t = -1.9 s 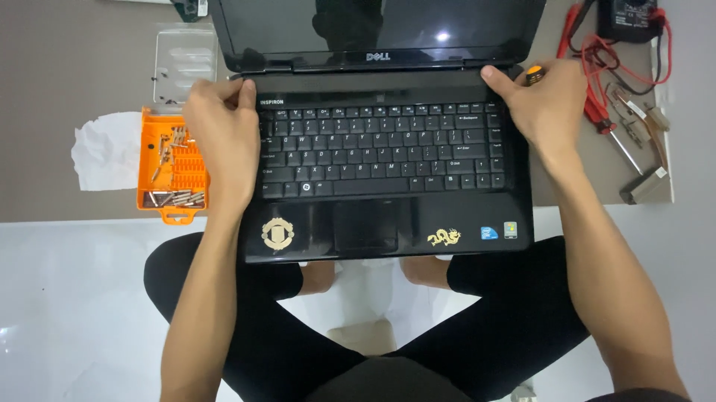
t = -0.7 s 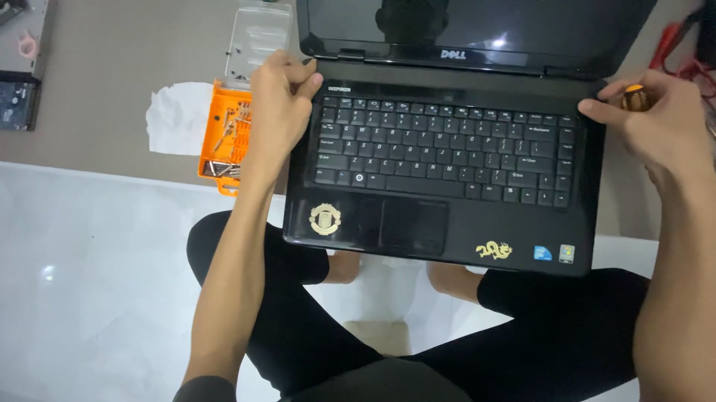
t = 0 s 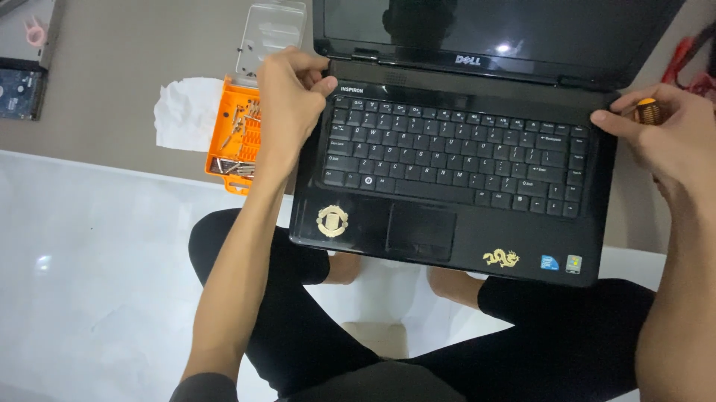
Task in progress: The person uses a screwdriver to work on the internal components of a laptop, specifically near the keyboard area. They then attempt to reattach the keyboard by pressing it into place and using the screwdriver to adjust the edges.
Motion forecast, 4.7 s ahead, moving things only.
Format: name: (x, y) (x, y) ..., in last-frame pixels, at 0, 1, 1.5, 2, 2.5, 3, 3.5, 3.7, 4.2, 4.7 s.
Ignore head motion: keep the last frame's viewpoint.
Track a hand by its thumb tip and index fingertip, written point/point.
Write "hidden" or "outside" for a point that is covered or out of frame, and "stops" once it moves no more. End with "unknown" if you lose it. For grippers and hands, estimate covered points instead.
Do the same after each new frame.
orange and black screwdriver: (647, 111) (594, 130) (591, 128) (559, 132) (670, 115) (640, 98) (638, 82) (638, 86) (637, 94) (639, 96)
left hand: (336, 80)/(333, 66) (330, 94)/(348, 72) (338, 99)/(352, 72) (376, 111)/(381, 83) (354, 84)/(369, 75) (351, 75)/(327, 56) (345, 77)/(331, 53) (345, 75)/(332, 54) (364, 71)/(331, 53) (369, 80)/(330, 53)
right hand: (593, 115)/(615, 110) (562, 115)/(586, 98) (569, 112)/(577, 96) (536, 116)/(544, 97) (622, 99)/(625, 105) (581, 80)/(620, 104) (569, 82)/(631, 113) (571, 82)/(629, 116) (566, 101)/(624, 87) (576, 97)/(608, 105)

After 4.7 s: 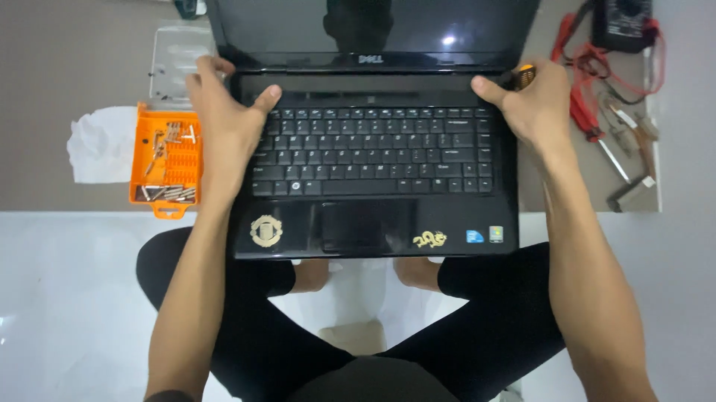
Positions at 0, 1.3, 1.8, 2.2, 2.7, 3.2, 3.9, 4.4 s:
black Dell laptop: (371, 127) (371, 129) (372, 128) (372, 129) (373, 130) (366, 131) (353, 127) (350, 126)
orange and black screwdriver: (524, 75) (548, 92) (531, 90) (530, 85) (530, 85) (530, 66) (429, 84) (411, 92)
black hinge cover strip: (371, 89) (373, 90) (370, 89) (369, 91) (368, 91) (361, 93) (347, 90) (343, 84)
left hand: (276, 91)/(231, 70) (238, 93)/(244, 113) (237, 89)/(225, 115) (251, 96)/(192, 96) (235, 95)/(238, 103) (231, 100)/(226, 85) (200, 98)/(216, 71) (223, 93)/(216, 72)
right hand: (473, 82)/(501, 86) (513, 97)/(509, 97) (483, 95)/(514, 108) (482, 96)/(501, 95) (486, 96)/(515, 106) (478, 71)/(514, 60) (387, 100)/(406, 63) (380, 100)/(380, 69)

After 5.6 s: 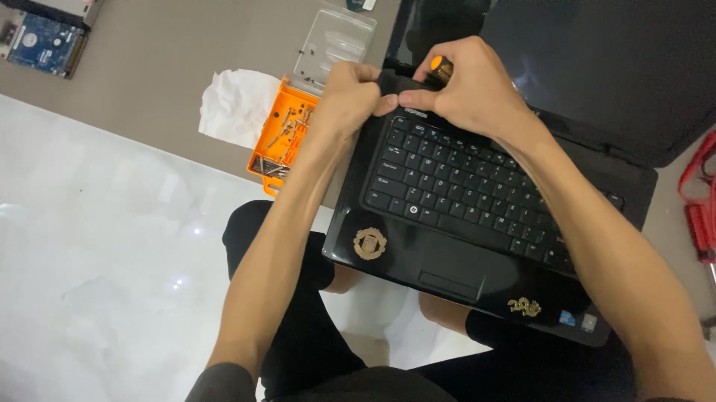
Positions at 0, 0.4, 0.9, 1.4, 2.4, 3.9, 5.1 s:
black Dell laptop: (503, 175) (504, 175) (508, 175) (508, 175) (515, 175) (520, 180) (516, 176)
orange and black screwdriver: (441, 68) (439, 69) (440, 86) (491, 107) (699, 204) (707, 197) outside
black hinge cover strip: (526, 136) (545, 142) (549, 145) (576, 163) (547, 144) (558, 150) (550, 146)
left hand: (387, 102)/(400, 85) (385, 102)/(394, 92) (392, 79)/(399, 95) (400, 82)/(395, 95) (423, 100)/(397, 65) (415, 97)/(408, 77) (404, 90)/(403, 73)
right hand: (396, 98)/(422, 90) (397, 99)/(423, 88) (401, 103)/(407, 82) (442, 115)/(464, 56) (640, 187)/(665, 191) (685, 179)/(679, 164) (683, 169)/(688, 169)

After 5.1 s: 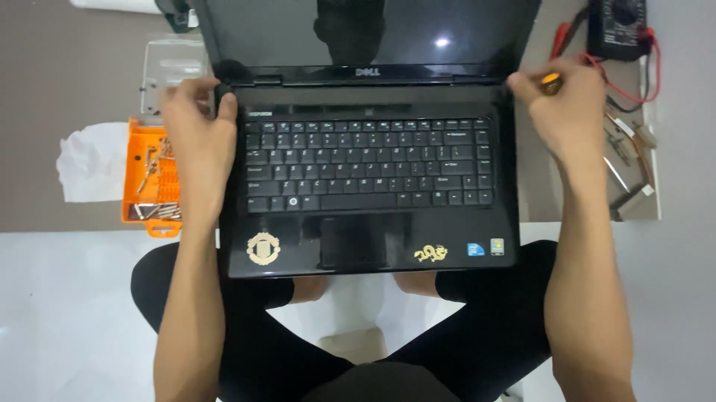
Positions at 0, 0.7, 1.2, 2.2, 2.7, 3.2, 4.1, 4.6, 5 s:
black Dell laptop: (368, 140) (368, 142) (383, 147) (391, 154) (391, 155) (390, 155) (396, 147) (400, 149) (392, 147)
orange and black screwdriver: (549, 84) (543, 110) (531, 195) (548, 205) (550, 205) (555, 203) (547, 168) (556, 167) (558, 120)
black hinge cover strip: (368, 103) (374, 105) (395, 118) (395, 118) (395, 118) (395, 118) (385, 110) stops
left hand: (226, 97)/(219, 82) (240, 98)/(223, 84) (239, 114)/(247, 133) unknown
right hand: (511, 79)/(519, 78) (496, 100)/(553, 128) (510, 183)/(518, 187) (517, 199)/(522, 207) (518, 198)/(522, 212) (522, 195)/(524, 208) (521, 150)/(523, 166) (533, 149)/(536, 160) unknown

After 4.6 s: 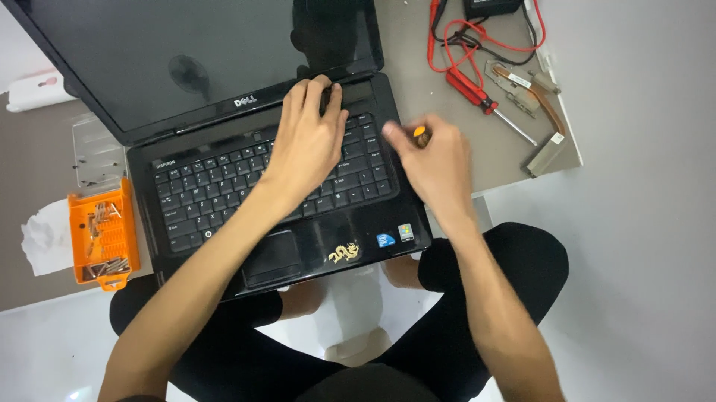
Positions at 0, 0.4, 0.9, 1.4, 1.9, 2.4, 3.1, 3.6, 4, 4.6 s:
black Dell laptop: (262, 157) (259, 156) (260, 157) (267, 155) (285, 155) (266, 157) (259, 159) (257, 158) (259, 159) (247, 163)
orange and black screwdriver: (421, 135) (413, 89) (403, 33) (432, 85) (418, 78) (400, 74) (413, 97) (415, 110) (407, 103) (400, 93)
black hinge cover strip: (252, 126) (250, 124) (247, 124) (256, 122) (268, 125) (254, 126) (252, 124) (254, 123) (255, 123) (245, 125)
left hand: (343, 113)/(339, 91) (355, 119)/(333, 85) (347, 120)/(326, 85) (356, 127)/(344, 92) (365, 127)/(357, 94) (353, 129)/(344, 95) (230, 156)/(233, 133) (135, 172)/(139, 180) (134, 170)/(131, 180) (123, 175)/(122, 183)

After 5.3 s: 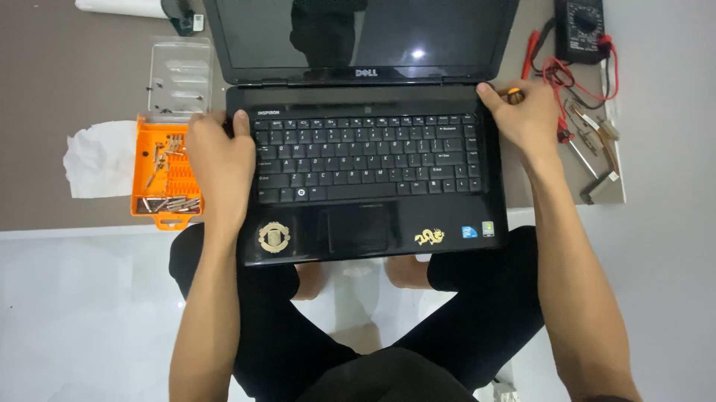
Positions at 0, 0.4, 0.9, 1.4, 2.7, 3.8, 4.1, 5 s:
orange and black screwdriver: (515, 96) (500, 90) (495, 83) (483, 88) (508, 88) (515, 89) (510, 86) (464, 97)
left hand: (241, 112)/(232, 121) (267, 101)/(233, 115) (277, 99)/(237, 109) (317, 98)/(214, 72) (226, 111)/(226, 93) (247, 112)/(225, 90) (251, 112)/(229, 92) (255, 115)/(233, 83)
right hand: (478, 89)/(491, 99) (453, 89)/(488, 92) (451, 97)/(490, 97) (427, 94)/(481, 118) (471, 85)/(484, 85) (478, 89)/(495, 102) (472, 83)/(499, 100) (456, 102)/(456, 86)

